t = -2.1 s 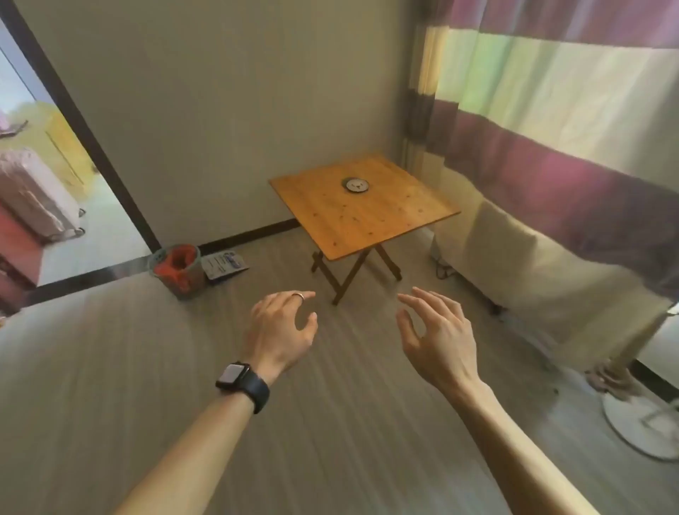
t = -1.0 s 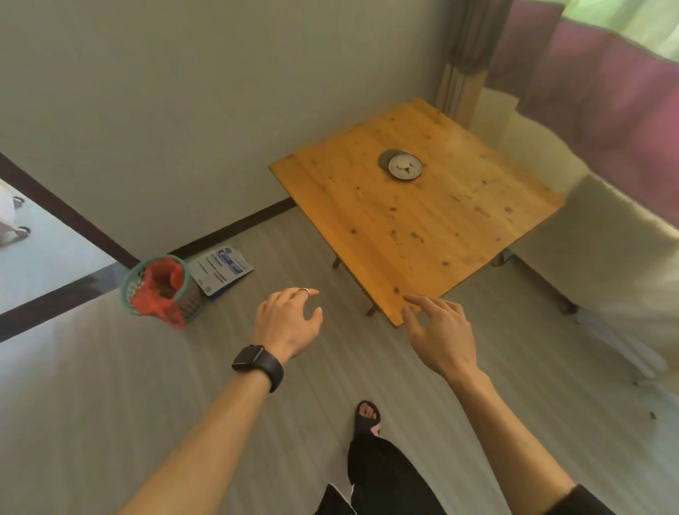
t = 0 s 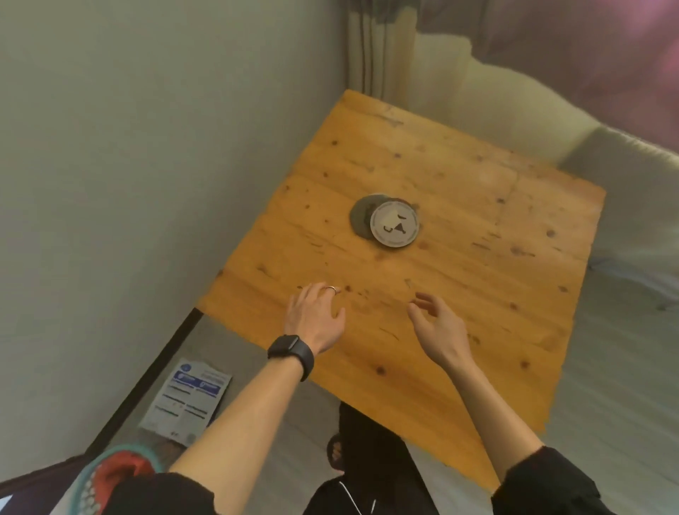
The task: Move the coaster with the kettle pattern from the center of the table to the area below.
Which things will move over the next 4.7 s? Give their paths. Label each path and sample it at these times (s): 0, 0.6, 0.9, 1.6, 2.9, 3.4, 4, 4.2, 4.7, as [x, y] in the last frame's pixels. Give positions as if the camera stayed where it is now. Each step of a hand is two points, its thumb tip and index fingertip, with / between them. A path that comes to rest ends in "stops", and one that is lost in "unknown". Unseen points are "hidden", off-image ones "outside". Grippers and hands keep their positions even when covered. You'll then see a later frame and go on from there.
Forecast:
gray coaster with kettle pattern: [395, 224] [395, 224] [395, 225] [371, 319] [361, 348] [360, 355] stops
left hand: [343, 305]/[338, 289] [344, 261]/[340, 233] [343, 261]/[338, 233] [344, 266]/[340, 248] [342, 332]/[337, 339] [341, 339]/[335, 344] [341, 338]/[335, 342] [342, 338]/[336, 341] [366, 253]/[356, 223]
right hand: [410, 300]/[415, 292] [395, 231]/[422, 246] [392, 236]/[412, 243] [388, 318]/[394, 308] [385, 357]/[388, 356] [383, 365]/[386, 365] [381, 362]/[387, 354] [382, 361]/[388, 355] [397, 239]/[415, 245]

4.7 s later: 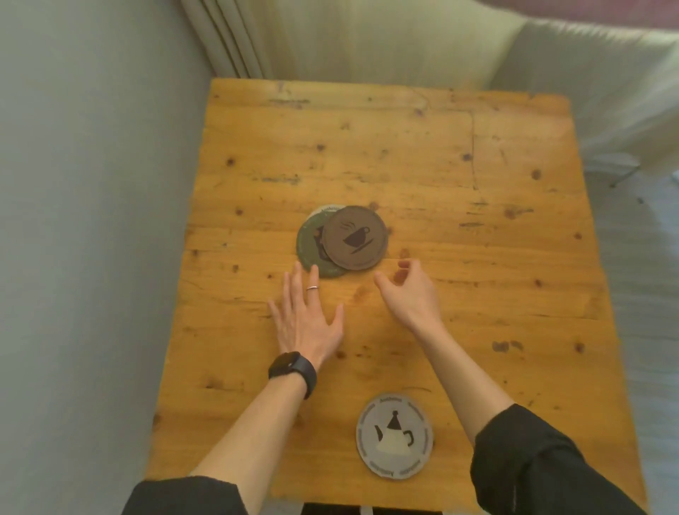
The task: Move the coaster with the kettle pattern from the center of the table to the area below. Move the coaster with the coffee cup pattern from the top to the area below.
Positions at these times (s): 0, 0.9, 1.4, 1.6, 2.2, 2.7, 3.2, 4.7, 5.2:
brown coaster with coffee cup pattern: [355, 238] [425, 321] [650, 465] outside [661, 311] [580, 269] [567, 262] [554, 263] [556, 264]
left hand: [342, 302]/[312, 266] [357, 300]/[339, 291] [625, 458]/[606, 441] outside [650, 327]/[626, 332] [584, 293]/[577, 301] [576, 286]/[578, 290] [559, 290]/[546, 297] [526, 282]/[496, 287]
right hand: [375, 269]/[396, 262] [448, 340]/[459, 322] outside outside outside [598, 237]/[585, 234] [574, 234]/[560, 230] [567, 237]/[548, 235] [549, 225]/[526, 230]

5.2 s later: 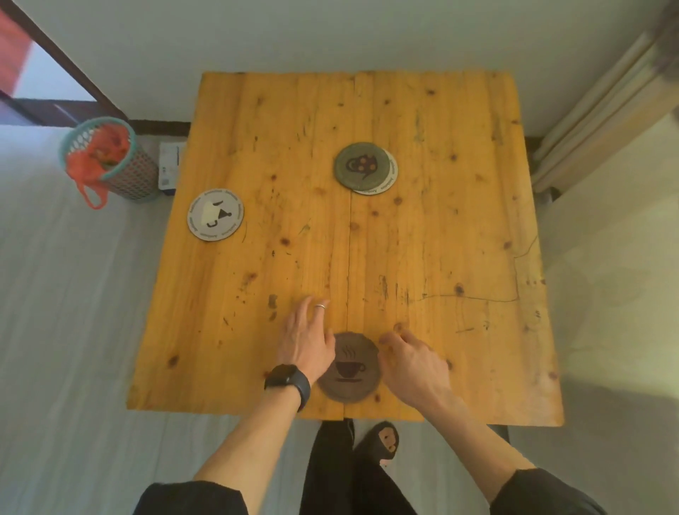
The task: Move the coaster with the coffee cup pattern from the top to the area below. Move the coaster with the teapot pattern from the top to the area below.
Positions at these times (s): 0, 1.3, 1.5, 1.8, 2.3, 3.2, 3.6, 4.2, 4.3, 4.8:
green coaster with teapot pattern: [362, 167] [431, 227] [490, 291] [566, 350] [605, 374] [512, 219] [493, 199] [495, 217] stops
left hand: [328, 327]/[325, 301] [362, 218]/[347, 214] [459, 267]/[446, 268] [540, 339]/[532, 325] [584, 368]/[566, 358] [504, 234]/[494, 243] [496, 217]/[495, 223] [496, 235]/[493, 245] [495, 235]/[492, 244] [494, 234]/[478, 239]
right hand: [383, 348]/[382, 336] [437, 243]/[448, 234] [488, 313]/[496, 300] [591, 372]/[598, 367] [649, 375]/[647, 368] [528, 194]/[524, 195] [498, 176]/[500, 174] [499, 194]/[500, 190] [496, 194]/[498, 190] [498, 192]/[479, 193]

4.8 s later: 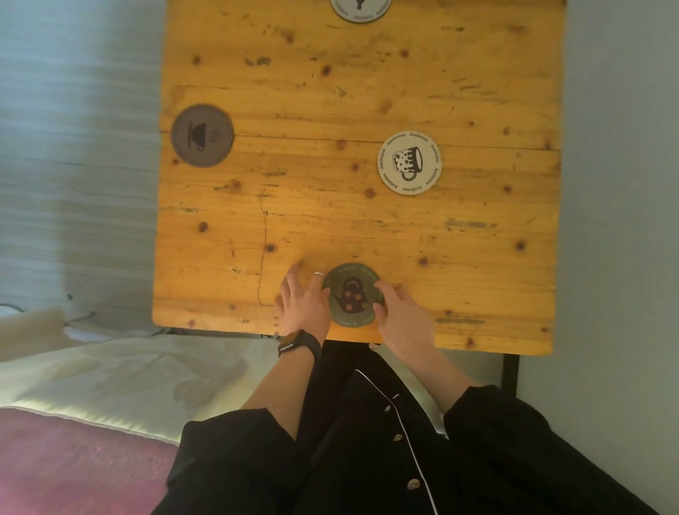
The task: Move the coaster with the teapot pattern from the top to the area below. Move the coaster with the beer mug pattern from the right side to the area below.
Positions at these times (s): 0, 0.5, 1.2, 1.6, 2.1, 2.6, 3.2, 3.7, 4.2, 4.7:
cream coaster with beer mug pattern: [410, 162] [410, 162] [412, 164] [470, 255] [635, 355] [623, 300] [528, 187] [512, 141] [522, 142] [518, 148]
left hand: [327, 290]/[325, 276] [337, 225]/[337, 196] [353, 201]/[342, 164] [403, 219]/[388, 206] [609, 341]/[588, 336] [584, 297]/[569, 300] [504, 210]/[498, 221] [505, 172]/[496, 182] [511, 174]/[505, 185] [507, 180]/[504, 192]
right hand: [375, 302]/[376, 283] [397, 213]/[410, 207] [405, 172]/[444, 170] [486, 260]/[486, 251] [652, 357]/[646, 338] [635, 287]/[631, 279] [532, 161]/[522, 158] [506, 117]/[494, 118] [514, 118]/[505, 118] [507, 128]/[504, 125]

